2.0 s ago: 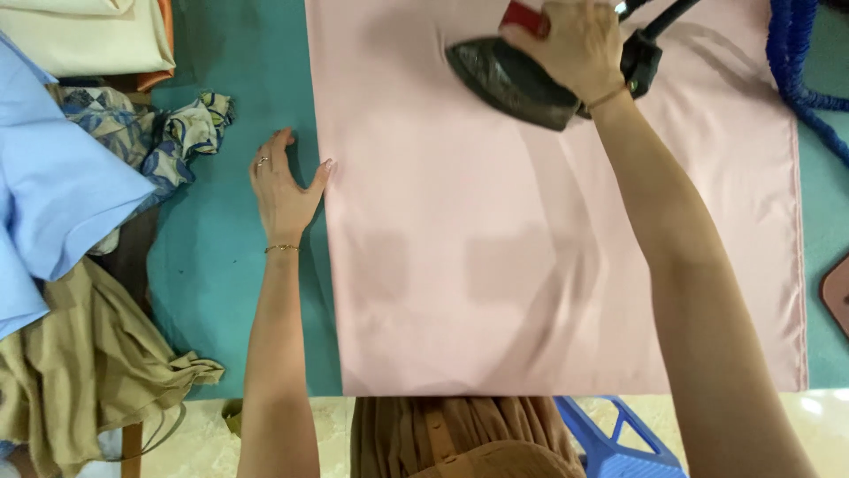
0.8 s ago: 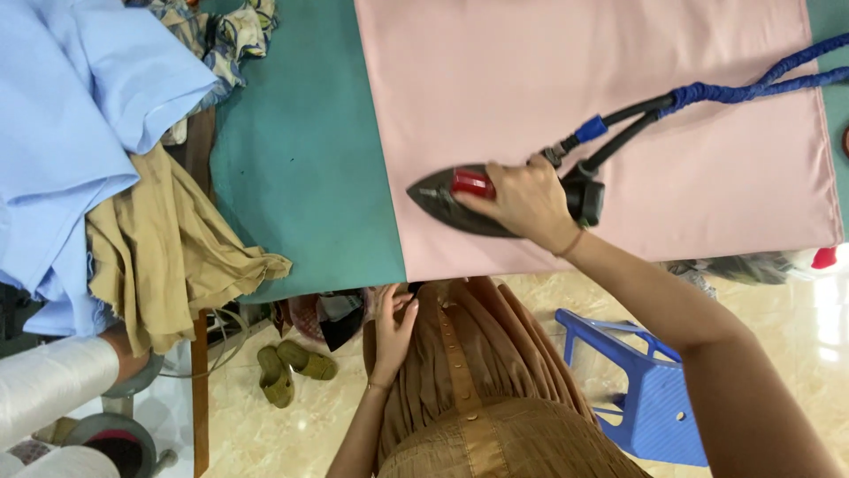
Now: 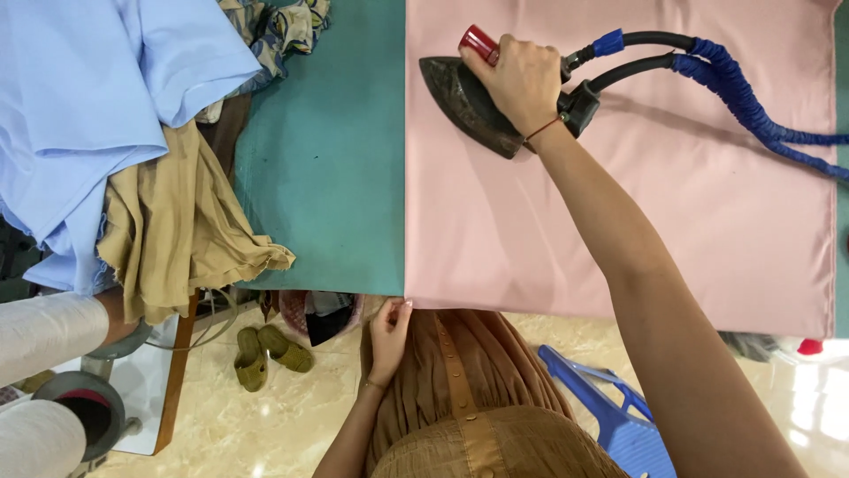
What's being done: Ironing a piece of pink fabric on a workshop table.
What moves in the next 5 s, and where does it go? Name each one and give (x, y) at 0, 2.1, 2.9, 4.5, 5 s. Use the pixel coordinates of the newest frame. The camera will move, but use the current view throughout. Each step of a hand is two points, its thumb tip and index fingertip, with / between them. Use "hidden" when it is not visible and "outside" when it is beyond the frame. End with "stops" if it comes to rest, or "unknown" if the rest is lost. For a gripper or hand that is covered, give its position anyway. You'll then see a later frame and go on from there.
black steam iron with red handle: (501, 101) outside (542, 263) hidden hidden
left hand: (410, 304)/(411, 303) (398, 211)/(385, 203) (399, 216)/(386, 206) (668, 318)/(677, 268) (662, 335)/(673, 282)
right hand: (462, 50)/(504, 67) outside (502, 266)/(542, 250) unknown

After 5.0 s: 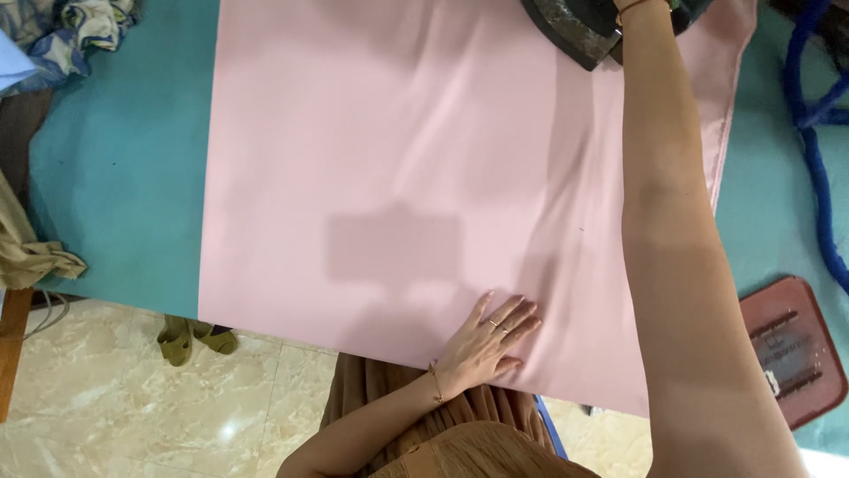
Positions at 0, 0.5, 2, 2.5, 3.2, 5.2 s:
black steam iron with red handle: hidden hidden hidden hidden (573, 144) (591, 123)
left hand: (522, 370)/(533, 315) (499, 401)/(533, 358) (534, 343)/(552, 301) (537, 341)/(553, 296) (530, 323)/(539, 310) (534, 328)/(535, 274)

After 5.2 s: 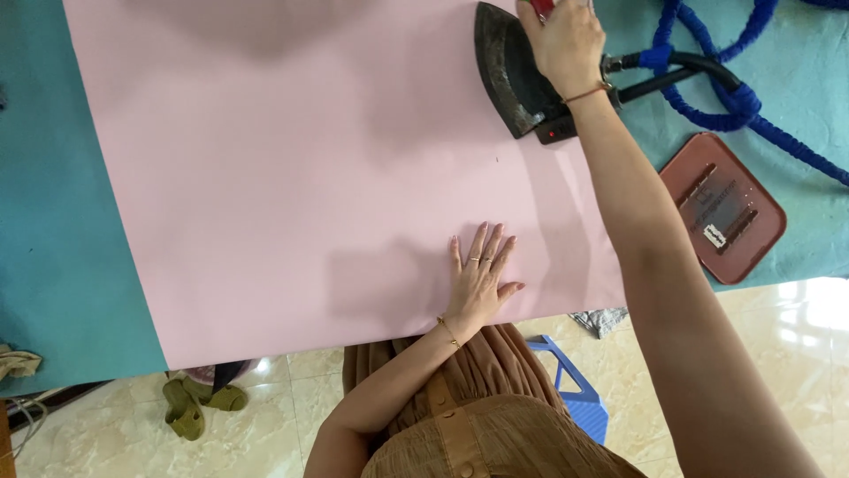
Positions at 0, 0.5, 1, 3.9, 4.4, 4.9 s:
black steam iron with red handle: (528, 74) hidden hidden (448, 50) (480, 121) (500, 156)
left hand: (525, 287)/(513, 236) (521, 288)/(513, 241) (527, 303)/(533, 259) (477, 297)/(487, 280) (469, 315)/(494, 302) (477, 309)/(503, 303)

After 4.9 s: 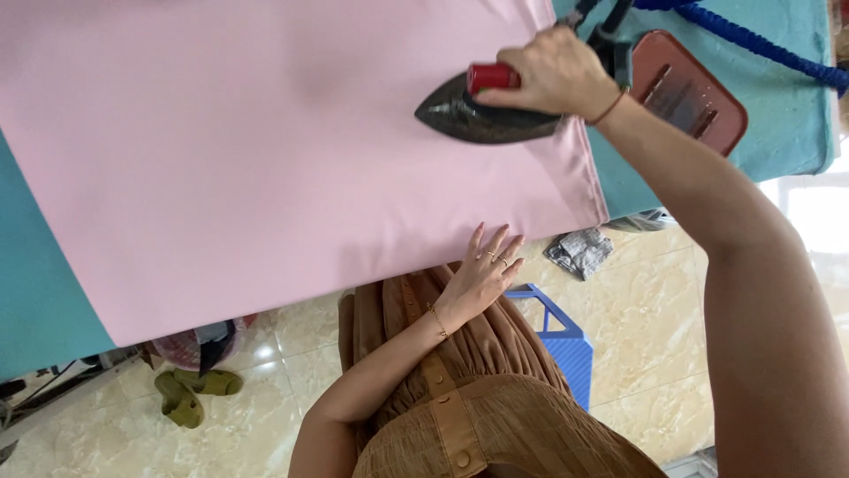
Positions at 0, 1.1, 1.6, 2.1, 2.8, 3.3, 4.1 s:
black steam iron with red handle: (515, 101) (496, 5) hidden hidden (480, 169) (509, 125) (508, 176)
left hand: (498, 267)/(525, 257) (517, 248)/(515, 184) (493, 213)/(532, 184) (497, 216)/(533, 199) (490, 289)/(490, 268) (498, 296)/(502, 281) (492, 293)/(493, 279)
right hand: (479, 102)/(513, 67) outside unknown

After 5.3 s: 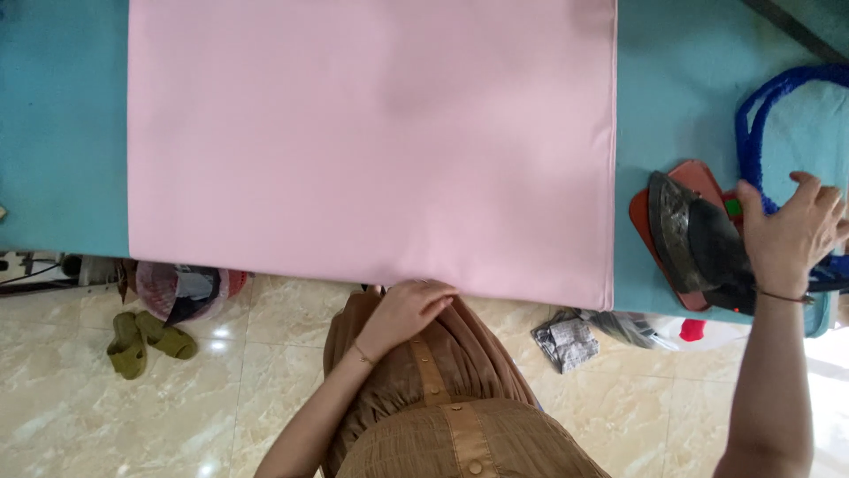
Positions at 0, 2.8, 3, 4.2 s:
pink fabric: (371, 139) (371, 139) (371, 139) (421, 99)
left hand: (449, 303)/(454, 290) (227, 23)/outside (225, 127)/(178, 100) (208, 219)/(201, 229)

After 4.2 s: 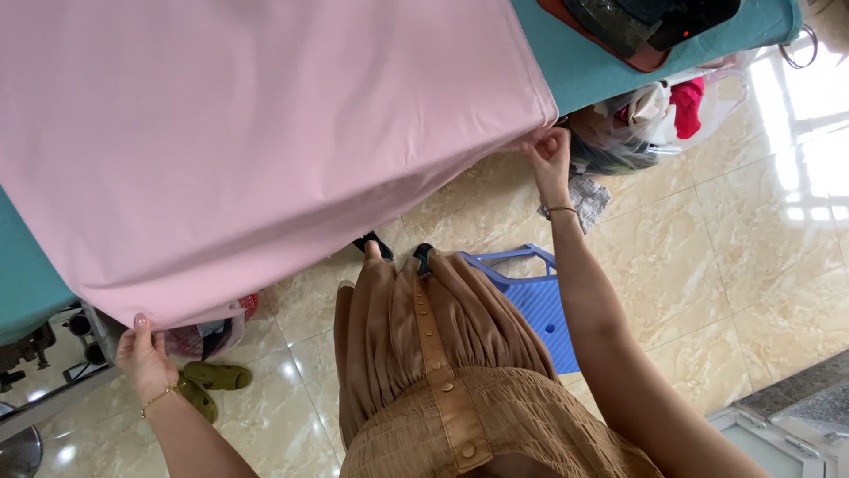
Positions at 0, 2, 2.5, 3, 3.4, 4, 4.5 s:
pink fabric: (259, 126) (341, 181) (301, 96) outside (278, 95) (282, 119) (298, 120)
left hand: (144, 315)/(142, 327) outside unknown

